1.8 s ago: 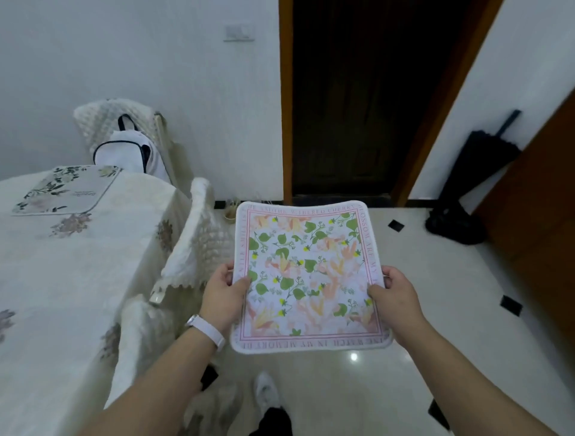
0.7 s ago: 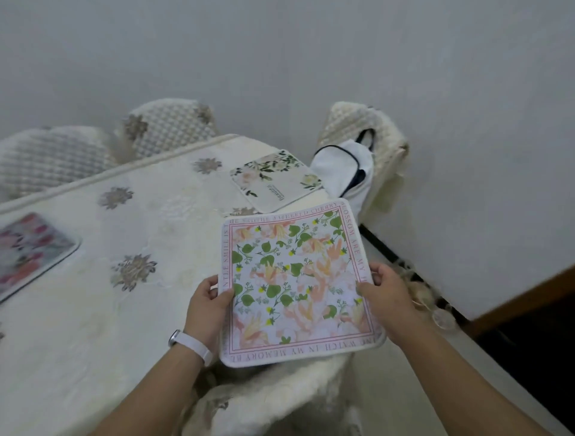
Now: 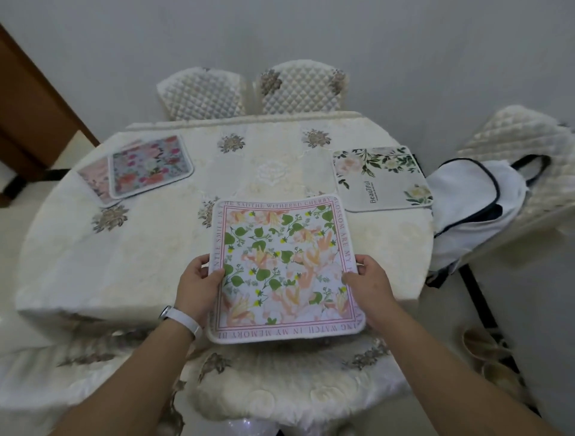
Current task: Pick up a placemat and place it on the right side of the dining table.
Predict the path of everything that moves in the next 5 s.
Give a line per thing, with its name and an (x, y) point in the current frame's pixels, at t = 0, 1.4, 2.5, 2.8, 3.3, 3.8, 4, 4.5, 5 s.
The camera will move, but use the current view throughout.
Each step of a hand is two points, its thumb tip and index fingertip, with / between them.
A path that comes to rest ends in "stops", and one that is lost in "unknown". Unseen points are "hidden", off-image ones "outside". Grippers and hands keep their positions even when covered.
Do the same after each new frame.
placemat with green leaves, peach flowers and lettered border: (281, 267) (298, 271) (299, 267) (300, 263) (301, 257) (296, 242) stops
left hand: (221, 268)/(218, 259) (256, 265)/(249, 256) (265, 311)/(252, 277) (267, 305)/(251, 276) (256, 297)/(248, 271) (220, 288)/(218, 276) (181, 319)/(176, 305) outside outside
right hand: (346, 276)/(345, 263) (348, 271)/(347, 258) (332, 304)/(339, 274) (330, 300)/(339, 272) (329, 294)/(336, 276) (283, 266)/(286, 252) (247, 280)/(247, 265) (104, 383)/(105, 361) outside

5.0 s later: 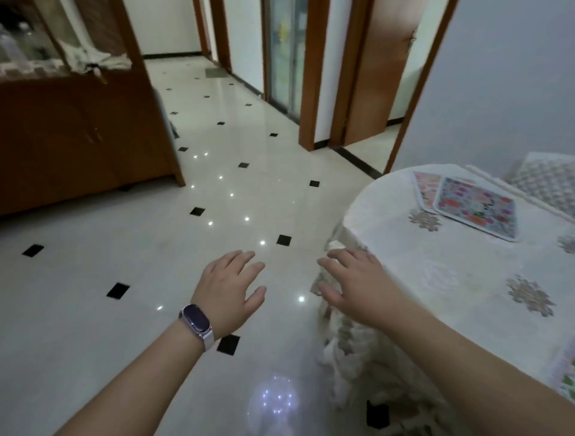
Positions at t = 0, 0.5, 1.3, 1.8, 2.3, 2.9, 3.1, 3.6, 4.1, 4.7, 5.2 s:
left hand: (260, 289)/(258, 272) (178, 259)/(179, 249) (185, 148)/(185, 145) (218, 124)/(221, 123) (246, 99)/(251, 100) (312, 91)/(316, 93) (339, 86)/(342, 89) (382, 97)/(387, 101) (414, 99)/(420, 104) (443, 134)/(451, 141) (472, 156)/(475, 166)
right hand: (323, 286)/(323, 268) (232, 251)/(237, 238) (226, 149)/(231, 150) (251, 126)/(257, 127) (268, 102)/(275, 104) (332, 104)/(339, 106) (357, 97)/(364, 102) (393, 110)/(400, 116) (417, 109)/(426, 113) (444, 146)/(451, 154) (467, 180)/(471, 189)

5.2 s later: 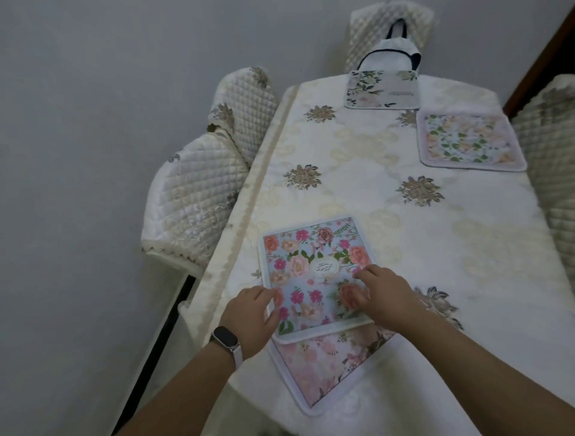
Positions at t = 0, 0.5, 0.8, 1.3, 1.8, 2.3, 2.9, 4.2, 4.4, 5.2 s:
blue placemat with roses: (320, 271) (320, 271) (322, 273) (322, 277) (325, 289) (367, 341) outside outside outside (556, 247)
left hand: (279, 309)/(276, 297) (285, 306)/(282, 299) (277, 299)/(275, 297) (275, 304)/(277, 295) (268, 310)/(272, 295) (291, 338)/(298, 325) (437, 410)/(449, 400) outside outside (485, 268)/(490, 259)
right hand: (354, 289)/(355, 278) (373, 286)/(379, 278) (375, 281)/(385, 271) (377, 290)/(379, 287) (385, 316)/(387, 310) (438, 421)/(442, 420) outside outside outside outside

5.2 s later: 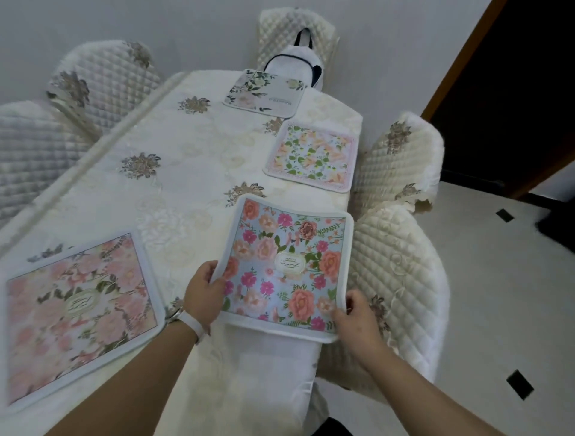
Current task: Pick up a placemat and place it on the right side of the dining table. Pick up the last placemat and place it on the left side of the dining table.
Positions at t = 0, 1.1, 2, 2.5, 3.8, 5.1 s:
blue placemat with roses: (285, 265) (278, 275) (275, 277) stops
left hand: (223, 278)/(228, 269) (215, 298)/(219, 283) (220, 322)/(212, 281) (219, 323)/(211, 287) outside/(86, 409) outside
right hand: (329, 303)/(335, 303) (313, 328)/(319, 316) (303, 351)/(320, 316) (305, 349)/(323, 314) (207, 364)/(208, 341) outside

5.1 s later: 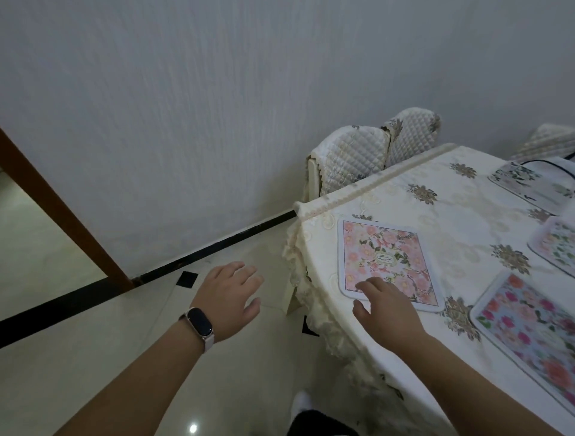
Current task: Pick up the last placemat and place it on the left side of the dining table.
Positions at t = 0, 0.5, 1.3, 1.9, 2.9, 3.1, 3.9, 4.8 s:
pink floral placemat: (385, 260) (385, 260) (385, 260) (384, 260) (383, 254) (382, 243) (332, 165) (300, 124)
left hand: (256, 302)/(255, 289) (278, 258)/(278, 250) (347, 232)/(347, 230) (363, 223)/(366, 222) (365, 218)/(370, 216) (359, 210)/(363, 208) (296, 151)/(298, 147) (269, 111)/(272, 108)
right hand: (356, 302)/(357, 288) (345, 270)/(346, 261) (412, 280)/(416, 283) (381, 293)/(394, 299) (393, 282)/(397, 282) (399, 271)/(403, 268) (361, 179)/(362, 175) (319, 130)/(321, 125)

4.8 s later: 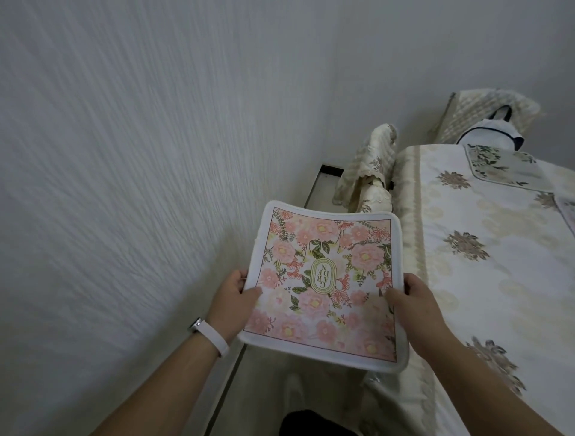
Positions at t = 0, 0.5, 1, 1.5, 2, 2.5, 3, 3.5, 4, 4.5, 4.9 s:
pink floral placemat: (323, 278) (342, 202) (430, 192) (459, 195) (464, 183) (464, 181) (457, 157) (449, 137) (447, 157) (451, 179) (448, 186)
left hand: (259, 287)/(259, 279) (293, 201)/(294, 198) (378, 179)/(383, 175) (423, 177)/(429, 173) (435, 167)/(439, 165) (433, 160)/(438, 157) (430, 140)/(434, 138) (432, 127)/(437, 125) (437, 146)/(442, 146) (442, 164)/(446, 165) (431, 167)/(437, 166)
right hand: (388, 292)/(384, 281) (388, 223)/(387, 214) (474, 225)/(476, 216) (488, 225)/(490, 223) (484, 213)/(487, 211) (486, 211)/(488, 210) (473, 181)/(478, 180) (458, 155)/(462, 155) (448, 175)/(448, 176) (449, 201)/(450, 202) (439, 210)/(441, 212)

